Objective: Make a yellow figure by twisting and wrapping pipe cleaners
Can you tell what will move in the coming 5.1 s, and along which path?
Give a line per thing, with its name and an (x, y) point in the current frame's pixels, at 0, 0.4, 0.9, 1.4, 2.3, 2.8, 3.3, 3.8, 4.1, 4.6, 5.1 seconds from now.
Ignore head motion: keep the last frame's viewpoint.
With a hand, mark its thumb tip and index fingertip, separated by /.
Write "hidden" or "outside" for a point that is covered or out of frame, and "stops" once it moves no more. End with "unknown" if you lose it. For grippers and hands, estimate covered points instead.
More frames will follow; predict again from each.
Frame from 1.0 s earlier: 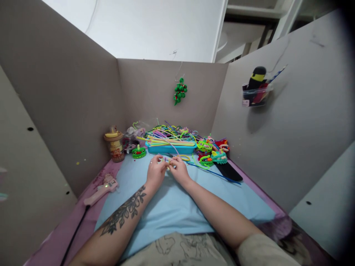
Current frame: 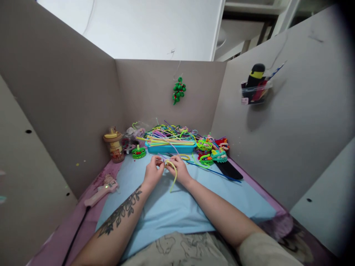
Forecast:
yellow and lilac pipe cleaner figure: (166, 164) (166, 163) (168, 165) (169, 170) (165, 154) (159, 159) (165, 155) (167, 156) (163, 157) (169, 169) (165, 171)
left hand: (164, 164)/(161, 159) (161, 161)/(160, 156) (163, 164)/(165, 164) (165, 168)/(168, 169) (162, 162)/(160, 158) (167, 168)/(166, 160) (163, 161)/(162, 160) (163, 161)/(162, 160) (163, 163)/(160, 161) (159, 161)/(163, 164) (161, 168)/(161, 166)
right hand: (167, 166)/(165, 165) (169, 166)/(168, 167) (172, 166)/(168, 161) (170, 165)/(169, 167) (172, 160)/(172, 158) (167, 165)/(164, 164) (168, 163)/(167, 161) (169, 164)/(167, 163) (172, 161)/(171, 157) (176, 162)/(169, 161) (172, 170)/(167, 169)

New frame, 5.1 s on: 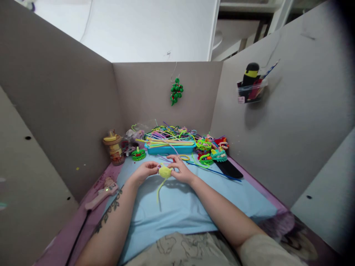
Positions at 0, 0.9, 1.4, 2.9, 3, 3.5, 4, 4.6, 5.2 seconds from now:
yellow and lilac pipe cleaner figure: (165, 172) (166, 167) (162, 159) (161, 180) (161, 177) (166, 163) (167, 160) (161, 161) (164, 161)
left hand: (160, 169)/(160, 167) (165, 169)/(165, 169) (157, 158)/(155, 160) (163, 168)/(159, 173) (162, 166)/(159, 171) (161, 163)/(160, 167) (165, 165)/(161, 156) (161, 162)/(157, 156) (165, 168)/(161, 156)
right hand: (171, 171)/(166, 170) (169, 164)/(167, 166) (175, 159)/(173, 154) (165, 177)/(164, 179) (165, 175)/(165, 177) (171, 163)/(171, 164) (170, 161)/(171, 162) (167, 166)/(168, 164) (172, 163)/(170, 163)

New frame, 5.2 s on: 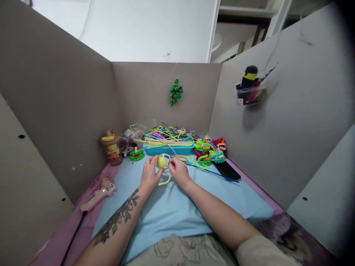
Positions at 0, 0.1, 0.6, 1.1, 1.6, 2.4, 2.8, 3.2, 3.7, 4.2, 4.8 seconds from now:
yellow and lilac pipe cleaner figure: (163, 162) (162, 162) (162, 164) (159, 163) (160, 166) (162, 170) (164, 172) (165, 176) (168, 163) (163, 163) (163, 164)
left hand: (163, 169)/(159, 157) (165, 170)/(161, 159) (166, 172)/(165, 163) (164, 168)/(163, 164) (163, 171)/(161, 169) (164, 173)/(162, 167) (166, 174)/(163, 167) (167, 176)/(165, 170) (164, 167)/(160, 164) (164, 166)/(160, 157) (164, 169)/(160, 157)
right hand: (171, 164)/(168, 164) (171, 163)/(169, 164) (171, 165)/(165, 164) (171, 167)/(163, 165) (166, 169)/(164, 171) (166, 170)/(166, 169) (169, 173)/(167, 170) (168, 171)/(168, 170) (171, 160)/(171, 162) (168, 163)/(167, 164) (168, 161)/(167, 163)

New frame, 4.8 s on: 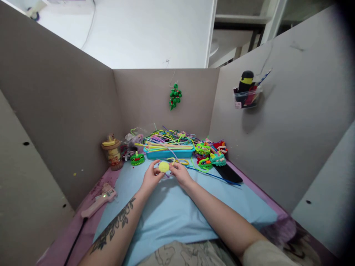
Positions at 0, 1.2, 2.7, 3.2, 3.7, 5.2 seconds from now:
yellow and lilac pipe cleaner figure: (164, 168) (161, 167) (162, 168) (164, 170) (170, 162) (162, 153)
left hand: (165, 173)/(160, 161) (160, 167)/(154, 162) (161, 168)/(156, 165) (162, 170)/(158, 167) (167, 160)/(163, 159) (160, 155)/(156, 154)
right hand: (169, 165)/(168, 166) (170, 166)/(172, 165) (171, 164)/(170, 163) (168, 167)/(169, 167) (175, 159)/(177, 163) (163, 148)/(164, 151)

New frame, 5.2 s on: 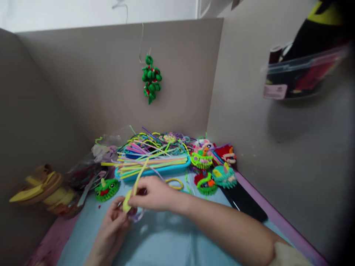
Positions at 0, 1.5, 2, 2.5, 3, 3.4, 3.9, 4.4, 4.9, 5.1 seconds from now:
yellow and lilac pipe cleaner figure: (130, 205) (128, 206) (140, 210) (142, 211) (142, 213) (143, 216) (140, 215) (137, 211) (143, 218) (144, 218)
left hand: (127, 209)/(124, 197) (128, 212)/(124, 210) (140, 219)/(136, 212) (141, 218)/(138, 211) (143, 220)/(138, 213) (144, 226)/(139, 219) (138, 220)/(133, 217) (140, 223)/(137, 218) (139, 232)/(137, 226) (141, 232)/(138, 225)
right hand: (127, 203)/(131, 205) (155, 211)/(157, 219) (146, 211)/(148, 209) (150, 210)/(152, 217) (151, 216)/(150, 219) (154, 225)/(154, 228) (165, 215)/(157, 212) (161, 226)/(150, 222) (158, 211)/(163, 212) (153, 226)/(155, 223)

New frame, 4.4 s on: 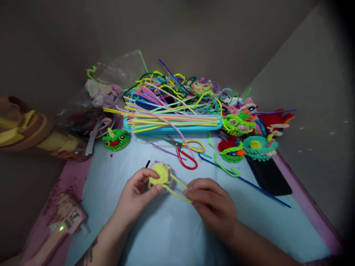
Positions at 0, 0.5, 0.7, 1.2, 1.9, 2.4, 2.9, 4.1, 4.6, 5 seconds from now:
yellow and lilac pipe cleaner figure: (160, 175) (167, 182) (168, 182) (163, 178) (156, 175) (163, 175) (168, 187) (152, 199) (158, 206) (162, 207)
left hand: (163, 187)/(157, 179) (164, 196)/(160, 188) (167, 198)/(160, 187) (167, 186)/(159, 177) (157, 177)/(149, 171) (165, 187)/(160, 171) (171, 205)/(162, 171) (160, 205)/(156, 198) (164, 224)/(156, 189) (166, 219)/(165, 196)
right hand: (193, 198)/(184, 198) (186, 179)/(189, 178) (179, 191)/(181, 188) (178, 196)/(172, 190) (190, 263)/(179, 264) (173, 195)/(178, 185) (186, 191)/(181, 186) (170, 206)/(163, 204) (174, 208)/(168, 203) (175, 209)/(171, 210)

